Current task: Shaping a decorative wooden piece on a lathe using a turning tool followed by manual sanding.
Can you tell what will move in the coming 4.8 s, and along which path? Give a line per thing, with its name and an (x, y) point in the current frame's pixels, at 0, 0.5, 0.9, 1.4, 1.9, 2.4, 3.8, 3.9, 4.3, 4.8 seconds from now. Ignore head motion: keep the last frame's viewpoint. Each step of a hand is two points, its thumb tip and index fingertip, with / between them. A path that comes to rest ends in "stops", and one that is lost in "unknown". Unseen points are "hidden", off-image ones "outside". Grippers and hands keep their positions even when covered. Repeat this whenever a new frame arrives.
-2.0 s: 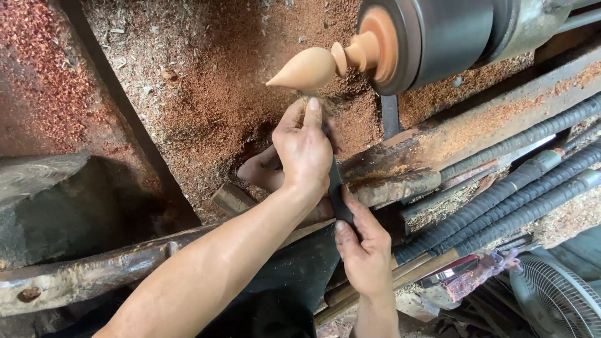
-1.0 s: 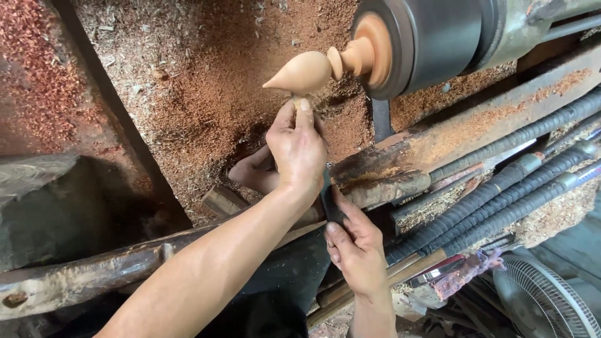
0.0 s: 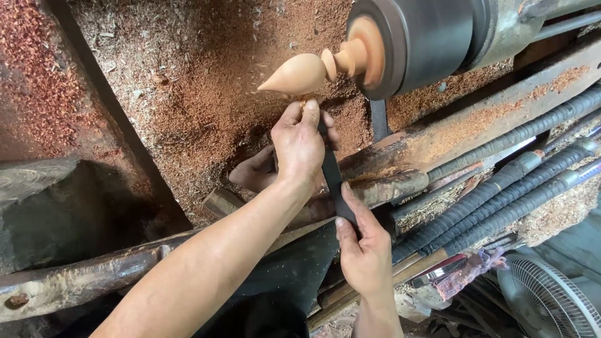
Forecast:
flat dark steel chisel: (331, 169) (346, 163) (352, 156) (341, 161) (328, 180) (319, 183) (287, 195) stops
left hand: (312, 101)/(321, 111) (327, 98)/(332, 111) (330, 96)/(341, 103) (323, 100)/(333, 112) (310, 103)/(319, 108) (301, 104)/(307, 106) (288, 104)/(293, 121) (288, 104)/(289, 123) (282, 104)/(284, 123) (280, 104)/(279, 124)
right hand: (339, 220)/(346, 189) (356, 219)/(360, 187) (372, 212)/(369, 185) (352, 220)/(357, 192) (329, 228)/(338, 198) (320, 228)/(328, 192) (281, 243)/(297, 208) stops

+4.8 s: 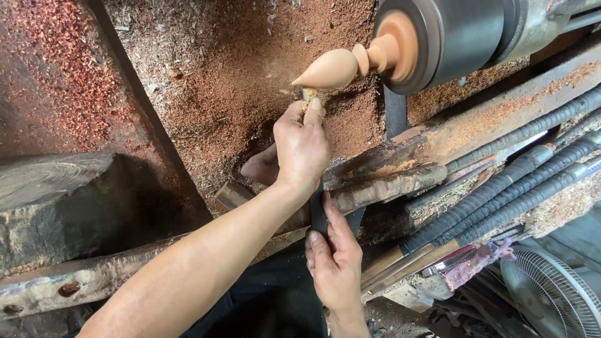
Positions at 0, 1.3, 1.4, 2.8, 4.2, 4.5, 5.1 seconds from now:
flat dark steel chisel: (318, 188) (355, 185) (355, 183) (377, 154) (373, 157) (367, 164) (490, 202)
left hand: (316, 100)/(316, 120) (334, 108)/(347, 106) (334, 107)/(347, 105) (361, 95)/(375, 107) (361, 99)/(370, 114) (358, 108)/(362, 117) (343, 75)/(337, 63)
right hand: (312, 233)/(326, 198) (364, 220)/(363, 181) (363, 218)/(361, 180) (394, 208)/(395, 177) (388, 205)/(387, 178) (387, 209)/(384, 179) (479, 219)/(490, 213)

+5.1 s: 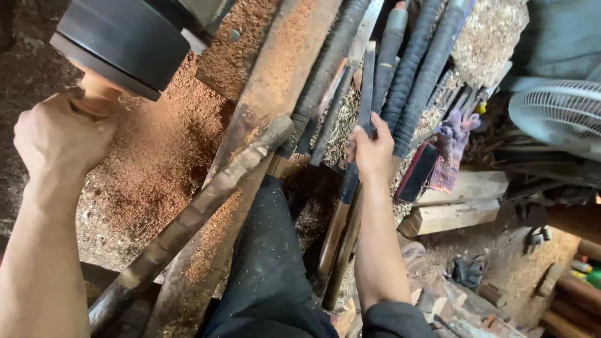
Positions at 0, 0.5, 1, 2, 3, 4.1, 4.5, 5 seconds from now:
flat dark chisel with shiny rounded tip: hidden hidden hidden hidden hidden (144, 197) (125, 197) (122, 197)
long notched wooden tool rest bar: (188, 221) (188, 221) (188, 221) (188, 221) (188, 221) (67, 317) (39, 320) (39, 320)
long thin bluish ruler: hidden hidden hidden (379, 189) (421, 122) hidden hidden hidden
left hand: (103, 121)/(93, 116) (106, 135)/(62, 123) (67, 150)/(52, 146) (74, 128)/(74, 131) (58, 165)/(57, 176) (102, 169)/(97, 172) (84, 160)/(90, 160) (79, 162)/(84, 162)
right hand: (358, 128)/(373, 113) (312, 150)/(317, 124) (313, 146)/(322, 115) (377, 195)/(380, 182) (580, 161)/(587, 181) (182, 236)/(182, 189) (166, 241)/(158, 214) (160, 240)/(156, 211)

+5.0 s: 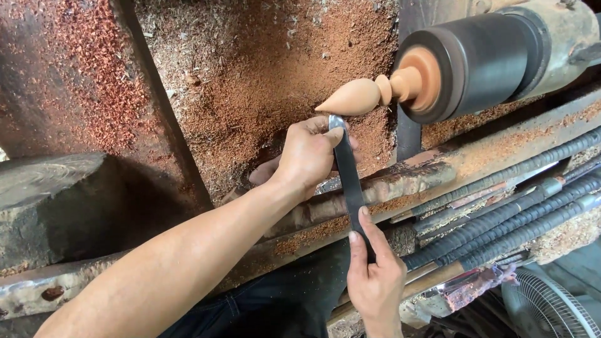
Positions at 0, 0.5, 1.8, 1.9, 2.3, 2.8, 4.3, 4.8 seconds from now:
flat dark chisel with shiny rounded tip: (349, 183) (350, 182) (353, 180) (352, 180) (351, 180) (351, 180) (335, 180) (299, 161)
left hand: (338, 126)/(347, 132) (336, 125)/(342, 129) (326, 123)/(336, 127) (325, 124)/(336, 127) (324, 125)/(334, 125) (321, 123)/(333, 124) (346, 132)/(352, 136) (336, 130)/(342, 132)

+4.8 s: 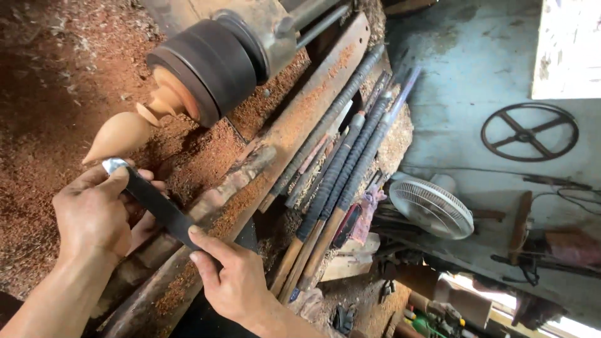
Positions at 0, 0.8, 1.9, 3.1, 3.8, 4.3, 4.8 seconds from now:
flat dark chisel with shiny rounded tip: (160, 207) (172, 204) (172, 205) (342, 174) (326, 168) stops
left hand: (124, 169)/(130, 168) (118, 166)/(131, 160) (119, 164)/(130, 160) (94, 155)/(95, 156) outside unknown
right hand: (195, 254)/(193, 229) (199, 248)/(195, 227) (199, 250)/(197, 225) (336, 191)/(345, 185) (193, 211)/(190, 215) (190, 204)/(186, 207) (283, 234)/(273, 235)

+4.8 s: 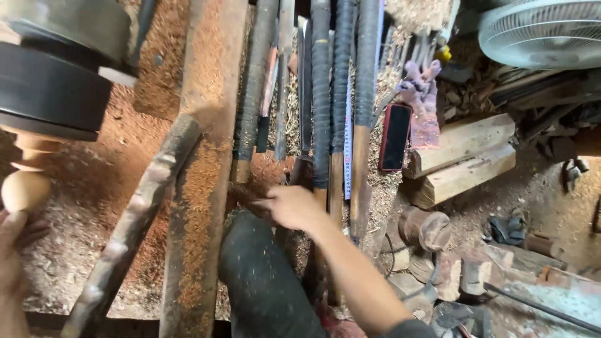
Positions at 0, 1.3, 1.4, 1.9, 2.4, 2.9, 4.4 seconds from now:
worn reddish sandpaper sheet: (269, 83) (265, 78) (273, 92) (83, 296) (47, 235) (45, 236) (59, 205)
small folded sandpaper strip: (246, 197) (368, 131) stops
long notched wooden tool rest bar: (122, 239) (131, 235) (123, 264) outside stops
left hand: (20, 214)/(31, 208) (125, 278)/(95, 260) (112, 300)/(88, 298) (48, 313)/(70, 278) (35, 237)/(25, 226) (18, 244)/(7, 226) (21, 216)/(11, 203)
right hand: (277, 202)/(269, 206) (262, 93)/(262, 99) (274, 106)/(280, 106) (77, 317)/(62, 288) (6, 242)/(16, 228) (30, 237)/(21, 220) (35, 202)/(25, 198)

